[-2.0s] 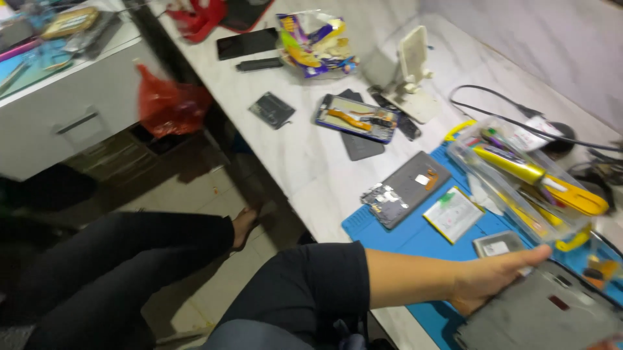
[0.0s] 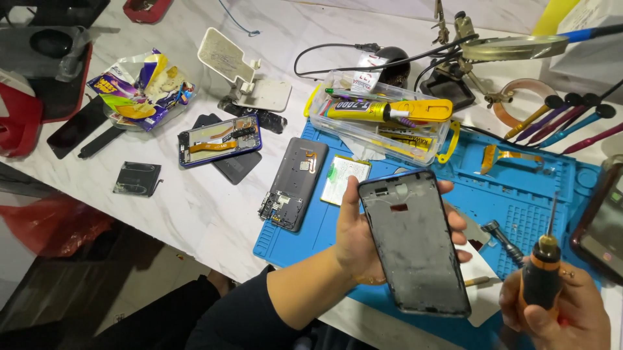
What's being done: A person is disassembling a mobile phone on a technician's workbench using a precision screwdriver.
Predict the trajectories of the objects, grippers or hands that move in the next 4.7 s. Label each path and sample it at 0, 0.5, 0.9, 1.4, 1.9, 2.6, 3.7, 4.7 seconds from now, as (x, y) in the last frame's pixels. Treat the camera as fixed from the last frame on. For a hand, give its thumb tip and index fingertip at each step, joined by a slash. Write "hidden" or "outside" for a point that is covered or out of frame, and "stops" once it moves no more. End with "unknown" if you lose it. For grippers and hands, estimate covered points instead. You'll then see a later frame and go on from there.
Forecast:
gray phone midframe with blue rim: (414, 243) (408, 247) (398, 222) (394, 209) (410, 217) (416, 221) (413, 221) (406, 215)
orange and black electric rotary tool: (541, 277) (509, 289) (486, 298) (461, 307) (451, 301) (449, 302) stops
left hand: (349, 175)/(450, 187) (337, 184)/(443, 196) (318, 170)/(414, 162) (316, 170)/(407, 153) (339, 188)/(421, 165) (349, 206)/(429, 177) (348, 212)/(426, 178) (338, 203)/(420, 172)

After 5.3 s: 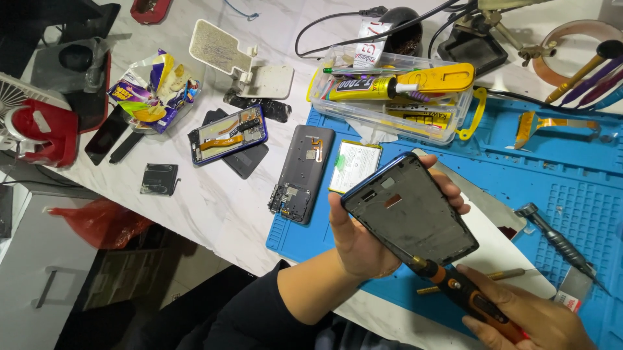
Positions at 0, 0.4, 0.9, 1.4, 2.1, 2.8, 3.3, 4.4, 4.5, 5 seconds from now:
gray phone midframe with blue rim: (409, 212) (416, 215) (421, 221) (414, 222) (389, 200) (356, 183) stops
orange and black electric rotary tool: (471, 298) (473, 300) (475, 301) (492, 309) (471, 301) (467, 297) (465, 297) (461, 293) stops
left hand: (331, 198)/(430, 163) (341, 206)/(441, 169) (350, 207)/(450, 173) (329, 186)/(438, 165) (295, 178)/(389, 142) (263, 168)/(336, 122) (267, 166)/(338, 122) stops
right hand: (471, 325)/(467, 270) (472, 326)/(467, 267) (476, 326)/(471, 268) (493, 341)/(484, 273) (469, 326)/(462, 265) (468, 322)/(461, 267) (466, 326)/(461, 268) (464, 321)/(461, 263) stops

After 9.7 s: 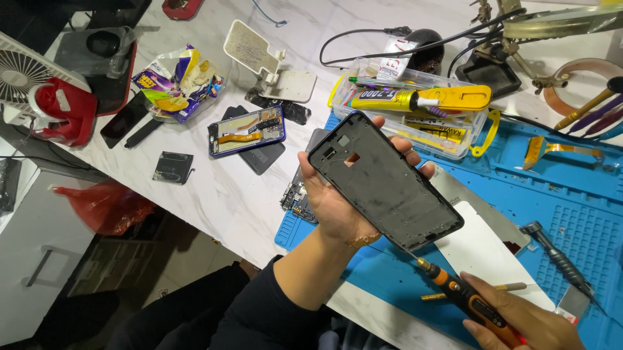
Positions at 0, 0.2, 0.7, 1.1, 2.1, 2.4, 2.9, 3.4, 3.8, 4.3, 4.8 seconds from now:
gray phone midframe with blue rim: (384, 183) (384, 184) (385, 185) (385, 184) (396, 190) (388, 185) (382, 180) (380, 178) (385, 180) stops
orange and black electric rotary tool: (471, 302) (471, 302) (471, 302) (470, 302) (493, 282) (498, 279) (497, 277) stops
left hand: (301, 159)/(381, 123) (301, 157)/(381, 123) (301, 158)/(382, 123) (301, 158)/(383, 123) (321, 153)/(398, 130) (313, 155)/(385, 127) (306, 152)/(377, 124) (305, 151)/(373, 120) (311, 147)/(380, 120) (313, 147)/(383, 122) (315, 148)/(387, 127)
right hand: (466, 320)/(466, 272) (468, 323)/(466, 272) (468, 319)/(464, 272) (467, 322)/(465, 271) (485, 305)/(497, 256) (488, 302)/(499, 255) stops

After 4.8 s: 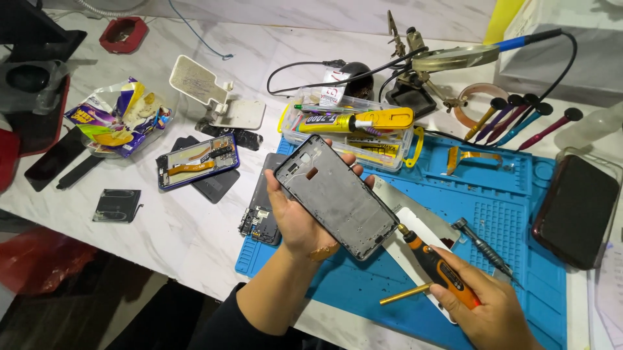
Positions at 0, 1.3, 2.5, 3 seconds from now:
gray phone midframe with blue rim: (336, 197) (382, 237) (398, 235) (350, 203)
orange and black electric rotary tool: (438, 268) (429, 325) (437, 320) (446, 276)
left hand: (267, 171)/(329, 147) (317, 186)/(400, 195) (341, 206)/(440, 213) (288, 195)/(381, 179)
right hand: (434, 293)/(439, 247) (436, 340)/(411, 297) (443, 339)/(423, 292) (440, 294)/(444, 252)

